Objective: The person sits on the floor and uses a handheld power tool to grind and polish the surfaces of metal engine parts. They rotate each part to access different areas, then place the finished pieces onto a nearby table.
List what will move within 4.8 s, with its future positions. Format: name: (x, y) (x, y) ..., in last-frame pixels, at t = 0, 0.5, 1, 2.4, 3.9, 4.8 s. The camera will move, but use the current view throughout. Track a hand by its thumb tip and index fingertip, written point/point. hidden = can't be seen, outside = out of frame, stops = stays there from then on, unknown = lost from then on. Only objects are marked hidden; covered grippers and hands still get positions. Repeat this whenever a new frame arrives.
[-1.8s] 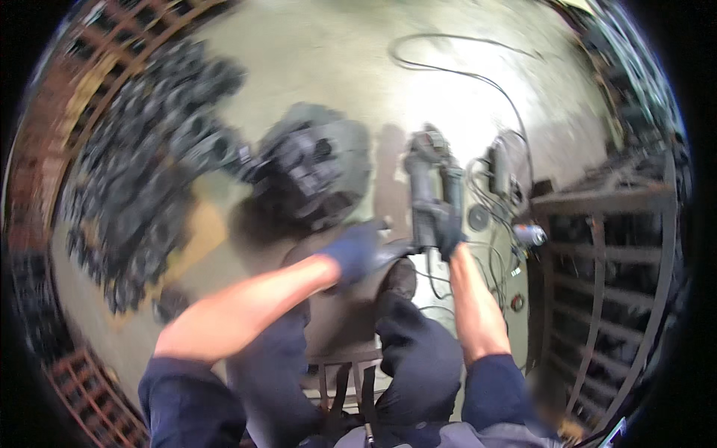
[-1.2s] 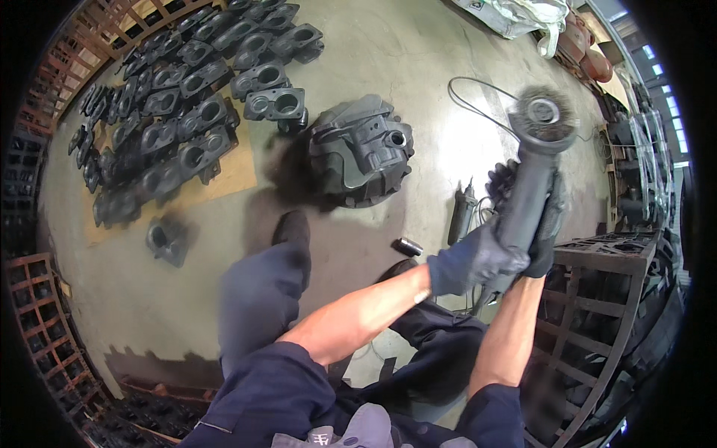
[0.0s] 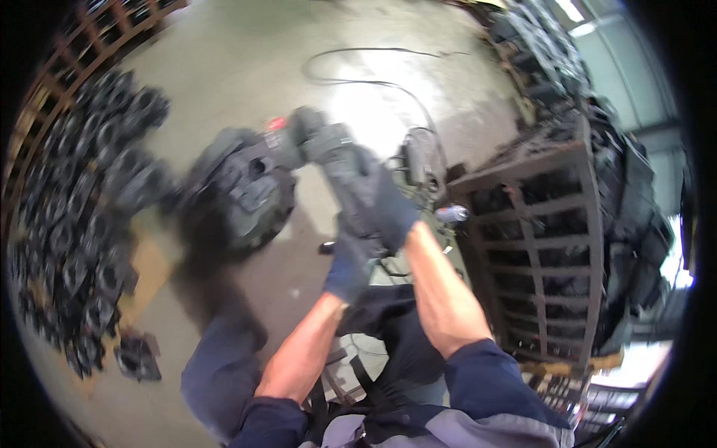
angle grinder with wire brush: (342, 170) (356, 166) (356, 166) (328, 177) (332, 173) (327, 168)
left hand: (381, 234)/(377, 217) (414, 225)/(383, 204) (406, 219)/(390, 193) (388, 220)/(378, 195) (381, 211)/(376, 189) (374, 204)/(372, 184)
right hand: (336, 172)/(349, 152) (349, 164)/(358, 156) (343, 164)/(358, 156) (323, 197)/(333, 170) (328, 191)/(336, 167) (325, 184)/(334, 164)

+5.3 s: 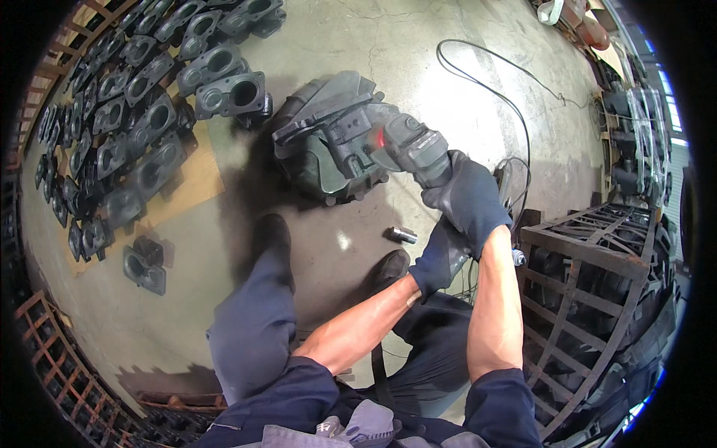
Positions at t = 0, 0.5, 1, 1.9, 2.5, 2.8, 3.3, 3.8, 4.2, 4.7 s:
angle grinder with wire brush: (436, 171) (444, 168) (443, 170) (455, 180) (451, 178) (478, 190) (548, 206) (464, 192) (430, 181) (429, 183)
dark cast metal housing with flanges: (355, 140) (355, 140) (355, 140) (355, 140) (355, 140) (355, 140) (355, 140) (353, 135) (332, 143) (351, 124)
left hand: (470, 233)/(473, 207) (473, 226)/(477, 202) (470, 236)/(475, 211) (477, 239)/(479, 214) (473, 239)/(477, 217) (491, 240)/(496, 220) (520, 281)/(501, 240) (351, 93)/(339, 82) (329, 129)/(341, 112) (343, 108)/(343, 84)
right hand: (431, 193)/(444, 170) (437, 189)/(452, 167) (437, 189)/(451, 166) (446, 199)/(460, 178) (445, 199)/(460, 177) (466, 206)/(476, 187) (535, 206)/(536, 184) (467, 189)/(457, 173) (434, 172)/(421, 164) (432, 173)/(419, 177)

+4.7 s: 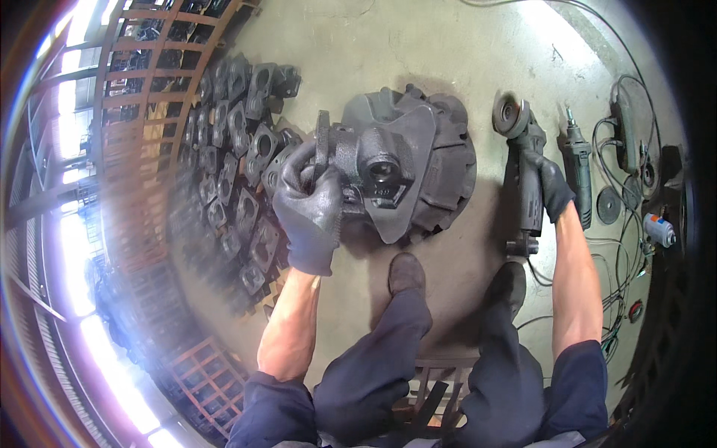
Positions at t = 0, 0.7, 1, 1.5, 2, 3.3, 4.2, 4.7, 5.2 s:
straight die grinder: (577, 171) (577, 171) (575, 180) (562, 196) (596, 215) (438, 430) (432, 436) outside outside
dark cast metal housing with flanges: (366, 168) (358, 167) (357, 171) (338, 176) (359, 185) hidden hidden hidden hidden
left hand: (330, 170)/(316, 144) (334, 182)/(318, 162) (308, 186)/(302, 169) (283, 203)/(284, 188) (292, 246)/(284, 216) (415, 369)/(428, 353) (400, 380)/(399, 384) (418, 403)/(410, 406) outside/(416, 427)
right hand: (529, 152)/(518, 162) (544, 211)/(552, 202) (574, 221)/(584, 213) (555, 182)/(563, 184) (575, 205)/(575, 206) (429, 307)/(478, 267) (432, 329)/(467, 276) (423, 388)/(419, 316) unknown

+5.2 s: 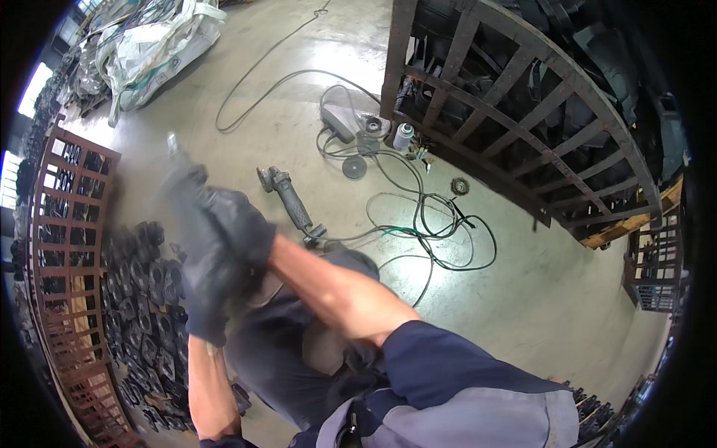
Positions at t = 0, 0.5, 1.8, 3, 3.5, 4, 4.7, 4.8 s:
straight die grinder: (197, 222) (290, 190) (264, 227) (262, 223) stops
left hand: (220, 256)/(220, 256) (305, 218)/(307, 215) (247, 231)/(253, 234) (236, 223)/(246, 220) (234, 220)/(246, 217) (229, 222)/(242, 219) stops
right hand: (198, 193)/(186, 204) (276, 161)/(256, 173) (219, 229)/(232, 238) (222, 232)/(218, 232) (216, 231)/(216, 233) (208, 229)/(224, 238) (215, 225)/(231, 237) (214, 223)/(230, 236)

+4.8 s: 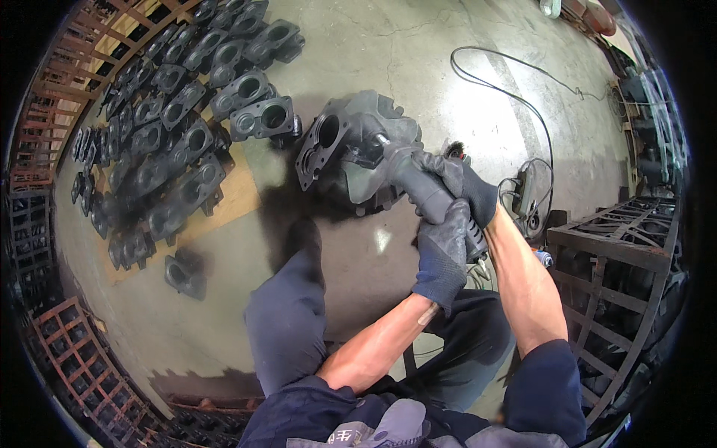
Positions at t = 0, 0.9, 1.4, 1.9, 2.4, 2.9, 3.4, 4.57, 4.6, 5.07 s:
straight die grinder: (426, 193) (495, 226) (474, 213) stops
dark cast metal housing with flanges: (347, 142) (386, 128) (320, 143) (310, 136) (325, 144) (319, 143) (316, 137) (319, 146) (321, 146) (336, 151)
small black flashlight: hidden (432, 242) (432, 242) (432, 242) (427, 242) (424, 244) (421, 250) (422, 253) (423, 253) (436, 236)
left hand: (460, 204)/(460, 212) (441, 141)/(425, 122) (337, 135)/(330, 135) (341, 134)/(341, 127) (337, 135)/(335, 137) (337, 134)/(336, 131) (344, 133)/(339, 134) (344, 120)/(348, 123) stops
right hand: (418, 156)/(409, 181) (491, 215)/(490, 215) (469, 210)/(475, 213) (471, 213)/(477, 210) (435, 246)/(436, 240) (423, 256)/(429, 248) (420, 262)/(426, 255) (425, 249)/(426, 260) (427, 250)/(428, 260) (438, 240)/(437, 234)

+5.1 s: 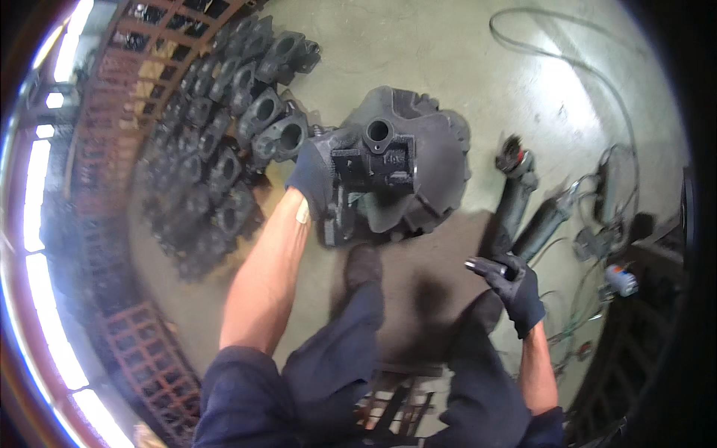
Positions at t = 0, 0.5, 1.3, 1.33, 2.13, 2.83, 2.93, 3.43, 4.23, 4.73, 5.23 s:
dark cast metal housing with flanges: (370, 165) (411, 155) (414, 160) (410, 160) (402, 156) (380, 167) (382, 176) (323, 289) hidden hidden hidden
small black flashlight: (488, 268) (380, 126) (362, 107) (364, 108) (482, 236) (462, 257) (462, 257) hidden hidden hidden hidden
left hand: (350, 136)/(361, 135) (376, 138)/(379, 137) (378, 130)/(378, 136) (377, 129)/(377, 135) (372, 139)/(382, 130) (352, 139)/(365, 139) (350, 155)/(364, 156) (282, 323)/(251, 235) unknown
right hand: (491, 272)/(493, 262) (391, 124)/(436, 110) (374, 125)/(398, 109) (376, 124)/(400, 109) (481, 224)/(497, 219) (435, 186)/(422, 194) (425, 176)/(409, 193) (479, 233)/(409, 227) unknown

